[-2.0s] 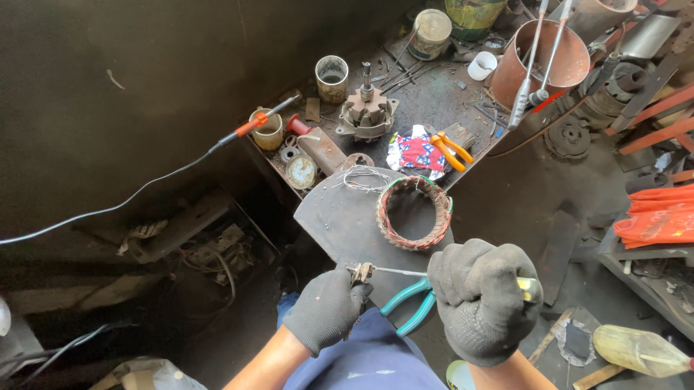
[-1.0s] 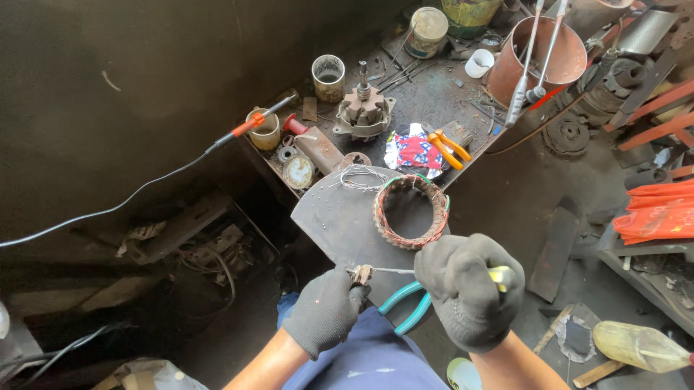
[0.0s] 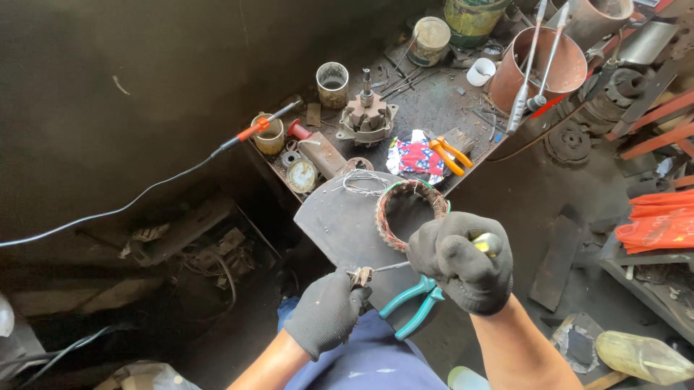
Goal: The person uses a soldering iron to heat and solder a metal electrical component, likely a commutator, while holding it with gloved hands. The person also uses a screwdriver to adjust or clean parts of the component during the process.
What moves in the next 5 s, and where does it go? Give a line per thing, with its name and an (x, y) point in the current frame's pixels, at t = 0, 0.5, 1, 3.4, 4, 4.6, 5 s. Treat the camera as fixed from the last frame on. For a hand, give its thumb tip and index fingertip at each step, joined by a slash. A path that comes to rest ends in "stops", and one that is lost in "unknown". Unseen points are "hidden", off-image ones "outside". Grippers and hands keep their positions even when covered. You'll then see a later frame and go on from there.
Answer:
yellow-handled screwdriver: (412, 263) (456, 275) (554, 250) (424, 149) (430, 154) stops
crescent-shaped metal rectifier plate: (361, 281) (359, 282) (366, 298) (316, 300) (354, 238) (369, 244) (369, 248)
orange soldering iron: (256, 129) (256, 129) (256, 129) (256, 129) (256, 129) (261, 117) (263, 114)
left hand: (365, 289)/(354, 296) (366, 287)/(354, 299) (360, 287)/(381, 273) (316, 327)/(325, 307) (356, 238)/(352, 250) (274, 136)/(259, 108) (256, 127)/(256, 115)
right hand: (444, 242)/(451, 269) (546, 285)/(505, 293) (635, 282)/(595, 261) (430, 166)/(438, 149) (349, 268)/(375, 232) (360, 250)/(357, 257) (360, 253)/(356, 263)

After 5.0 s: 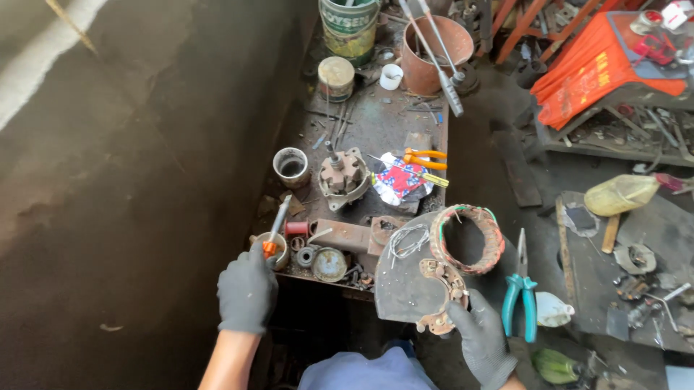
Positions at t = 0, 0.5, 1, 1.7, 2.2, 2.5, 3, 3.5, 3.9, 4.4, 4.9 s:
crescent-shaped metal rectifier plate: (454, 292) (479, 306) (482, 310) (465, 311) (453, 316) (453, 319) (459, 317) (460, 317) (460, 318) (456, 320) (448, 323)
orange soldering iron: (269, 247) (350, 243) (359, 235) (344, 319) (351, 331) (351, 330) (353, 331) (349, 328) (346, 325) (340, 317) (334, 312)
left hand: (269, 262)/(259, 251) (336, 249)/(334, 250) (346, 246)/(345, 247) (339, 334)/(337, 309) (345, 343)/(343, 321) (347, 342)/(344, 319) (348, 347)/(346, 320) (342, 344)/(340, 316) (339, 341)/(335, 312) (309, 347)/(327, 304) (303, 347)/(323, 297)
right hand: (451, 303)/(455, 314) (478, 317)/(482, 328) (480, 321)/(493, 334) (464, 316)/(481, 337) (451, 325)/(461, 335) (451, 327)/(467, 346) (465, 314)/(471, 306) (466, 314)/(478, 341) (462, 316)/(482, 340) (467, 346)/(464, 324) (453, 344)/(450, 327)

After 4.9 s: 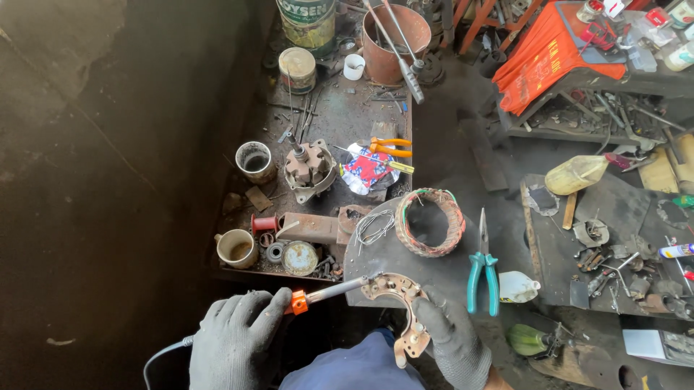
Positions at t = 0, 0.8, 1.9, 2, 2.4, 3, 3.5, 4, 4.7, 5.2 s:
crescent-shaped metal rectifier plate: (414, 303) (409, 305) (404, 303) (404, 303) (404, 307) (405, 306) (402, 298) stops
right hand: (421, 323)/(416, 306) (418, 307)/(411, 311) (403, 314)/(397, 318) (403, 309)/(403, 326) (402, 313)/(409, 333) (403, 319)/(412, 331) (403, 313)/(419, 321) (393, 307)/(417, 319) (397, 312)/(420, 321) (397, 311)/(419, 323)

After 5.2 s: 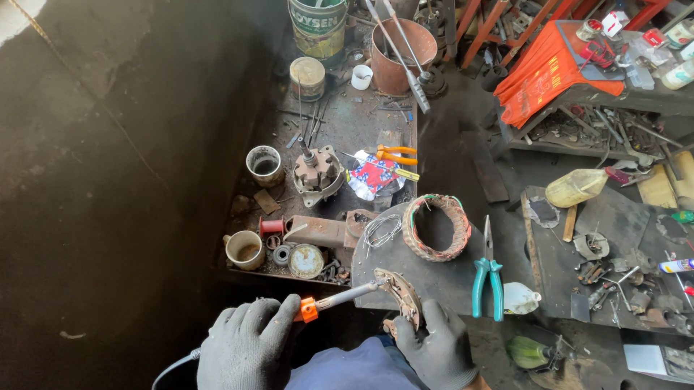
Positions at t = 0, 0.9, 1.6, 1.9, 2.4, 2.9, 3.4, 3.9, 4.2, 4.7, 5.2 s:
crescent-shaped metal rectifier plate: (408, 302) (408, 304) (407, 304) (409, 313) (418, 315) (419, 315) (418, 313) (418, 311) (420, 312) (419, 310) (414, 310)
left hand: (272, 342)/(295, 295) (272, 324)/(294, 297) (274, 329)/(292, 297) (273, 331)/(293, 297) (282, 354)/(297, 302) (277, 352)/(298, 302) (281, 349)/(299, 301) (288, 351)/(301, 300) (286, 348)/(300, 301) (289, 351)/(300, 301) (286, 342)/(299, 299)
right hand: (403, 317)/(424, 328) (406, 318)/(426, 328) (402, 323)/(426, 331) (411, 328)/(431, 337) (419, 322)/(407, 325) (418, 322)/(398, 303) (416, 321)/(398, 304) (417, 321)/(397, 302) (420, 320)/(421, 334) (418, 317)/(398, 305) (412, 321)/(414, 328)

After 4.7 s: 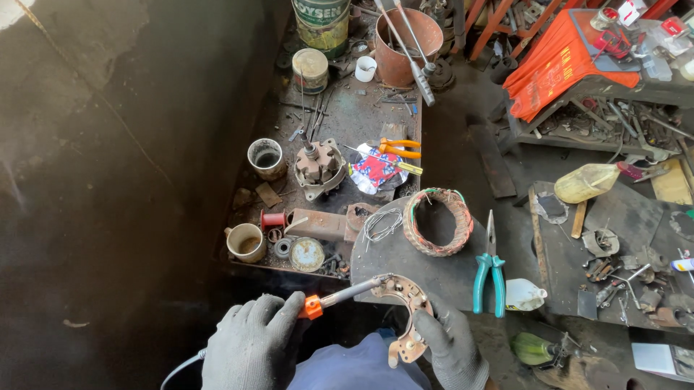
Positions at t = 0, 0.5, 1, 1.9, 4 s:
orange soldering iron: (312, 307) (312, 306) (310, 306) (311, 304) (283, 282)
left hand: (287, 343)/(299, 294) (284, 335)/(298, 292) (275, 340)/(296, 292) (288, 328)/(297, 294) (277, 303)/(271, 272)
right hand: (416, 312)/(396, 300) (411, 316)/(413, 324) (408, 315)/(428, 327) (408, 313)/(428, 325) (429, 309)/(418, 324)

